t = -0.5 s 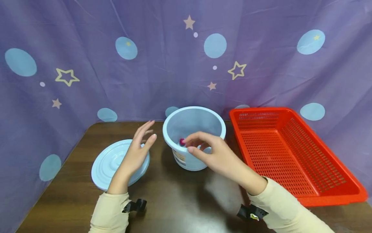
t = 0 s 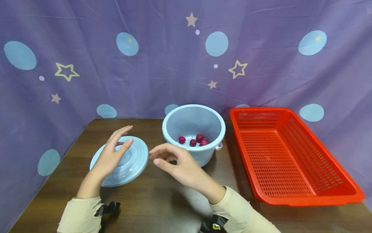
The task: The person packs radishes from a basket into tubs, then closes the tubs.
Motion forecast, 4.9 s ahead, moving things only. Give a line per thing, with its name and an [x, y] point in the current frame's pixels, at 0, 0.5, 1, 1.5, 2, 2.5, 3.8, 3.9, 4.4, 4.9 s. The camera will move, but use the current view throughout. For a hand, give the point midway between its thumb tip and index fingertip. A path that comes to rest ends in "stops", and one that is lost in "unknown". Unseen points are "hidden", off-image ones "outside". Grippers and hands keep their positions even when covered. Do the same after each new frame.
light blue round plastic lid: [122, 161] [122, 161] [122, 161] [122, 161] [121, 162] [120, 162] [120, 163] [121, 162] [120, 158] [117, 154]
left hand: [128, 132] [106, 139] [97, 147] [92, 154] [93, 164] [93, 167] [92, 167] [94, 166] [92, 162] [87, 160]
right hand: [148, 156] [138, 151] [141, 148] [141, 153] [141, 158] [141, 160] [140, 162] [142, 162] [142, 159] [139, 155]

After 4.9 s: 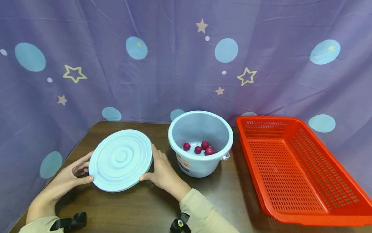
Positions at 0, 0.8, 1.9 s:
light blue round plastic lid: [121, 159] [113, 152] [153, 132]
left hand: [90, 163] [80, 155] [114, 133]
right hand: [143, 160] [138, 153] [181, 133]

